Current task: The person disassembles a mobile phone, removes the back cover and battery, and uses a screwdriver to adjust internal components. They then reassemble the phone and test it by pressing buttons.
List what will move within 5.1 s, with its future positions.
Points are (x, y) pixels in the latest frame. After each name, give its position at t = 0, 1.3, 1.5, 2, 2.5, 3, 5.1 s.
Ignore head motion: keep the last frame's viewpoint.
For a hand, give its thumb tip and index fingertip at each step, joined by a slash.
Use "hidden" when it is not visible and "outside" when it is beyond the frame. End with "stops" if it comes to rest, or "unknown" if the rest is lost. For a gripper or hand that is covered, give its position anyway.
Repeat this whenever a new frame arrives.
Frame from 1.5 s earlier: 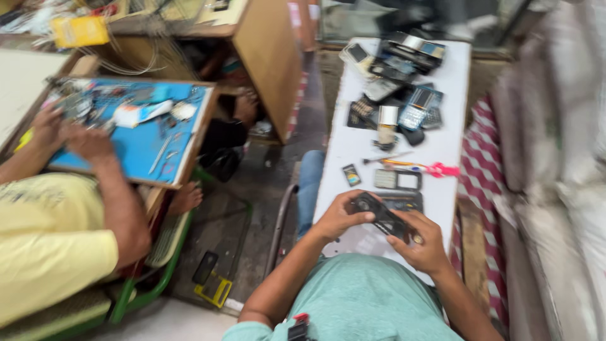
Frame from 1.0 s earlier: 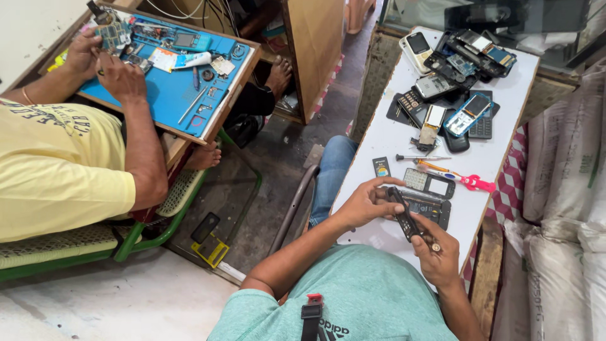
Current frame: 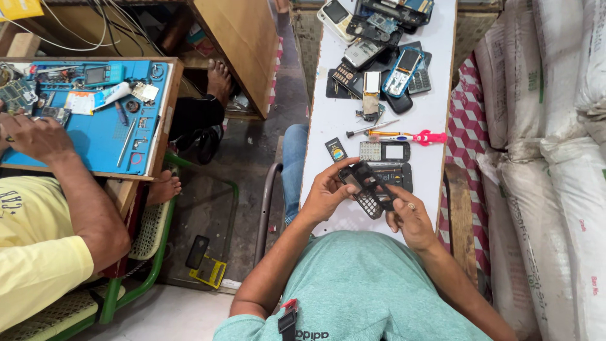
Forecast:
black phone front cover with screen window: (362, 192) (356, 187) (356, 187) (310, 185) (321, 190) (364, 187) (409, 181)
black phone rear housing frame: (375, 186) (376, 181) (381, 180) (388, 177) (386, 181) (406, 173) (428, 163)
left hand: (356, 189)/(358, 160) (346, 183)/(352, 157) (343, 175)/(351, 155) (313, 169)/(330, 163) (318, 165)/(351, 167) (365, 193)/(353, 151) (146, 94)/(135, 87)
right hand: (398, 201)/(380, 190) (403, 193)/(381, 187) (403, 193)/(383, 187) (410, 190)/(388, 186) (408, 195)/(388, 190) (418, 192)/(402, 187) (425, 186)/(426, 182)

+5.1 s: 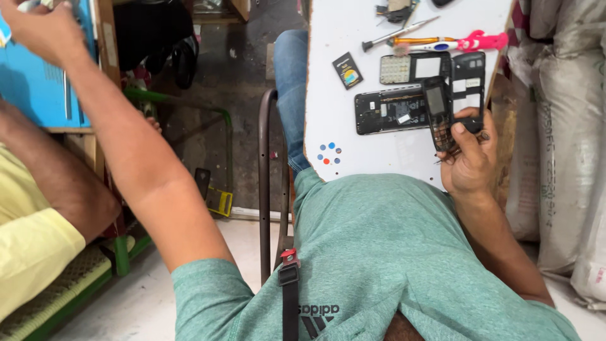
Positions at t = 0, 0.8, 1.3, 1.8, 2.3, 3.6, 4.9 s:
black phone front cover with screen window: (438, 116) (467, 117) (441, 115) (433, 122) (429, 123) (420, 90) (417, 91)
black phone rear housing frame: (468, 92) (499, 99) (470, 96) (460, 105) (454, 106) (448, 83) (452, 88)
rubber phone keypad: hidden (100, 51) (299, 78) (315, 94) hidden (402, 100) (408, 113)
small translucent grey square sheet: hidden (77, 38) (289, 68) (313, 80) (345, 55) (353, 22) (353, 22)
left hand: outside (107, 34)/(100, 27) (284, 67)/(296, 66) (319, 83)/(321, 92) (338, 47)/(336, 38) (401, 109)/(404, 94) (398, 115)/(402, 98)
right hand: (459, 124)/(460, 116) (484, 130)/(490, 124) (458, 130)/(462, 123) (450, 136)/(455, 128) (447, 136)/(453, 127) (421, 117)/(438, 106) (424, 120)/(438, 111)

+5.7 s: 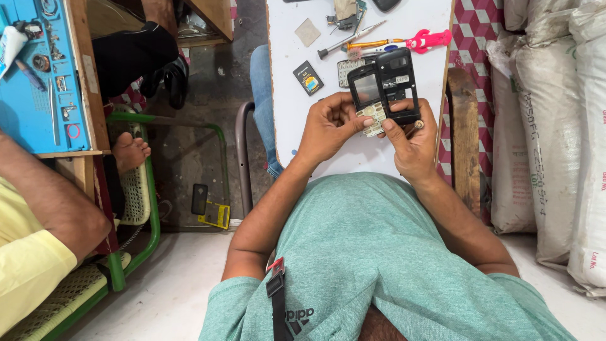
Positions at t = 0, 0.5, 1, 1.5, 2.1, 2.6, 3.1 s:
black phone front cover with screen window: (368, 97) (371, 98) (368, 96) (357, 96) (306, 113) (306, 117) (310, 117)
black phone rear housing frame: (399, 86) (400, 86) (396, 86) (382, 85) (422, 23) (355, 19) (353, 28)
rubber phone keypad: (372, 119) (376, 120) (372, 115) (363, 114) (311, 128) stops
left hand: (370, 122)/(367, 101) (365, 126)/(369, 103) (367, 121)/(367, 99) (361, 115)/(358, 94) (320, 128)/(306, 102) (312, 126)/(310, 108) (315, 129)/(313, 106)
right hand: (386, 121)/(394, 109) (388, 119)/(396, 108) (382, 120)/(391, 108) (392, 115)/(388, 106) (431, 65)/(442, 51) (396, 30)/(380, 14) (398, 51)/(378, 25)

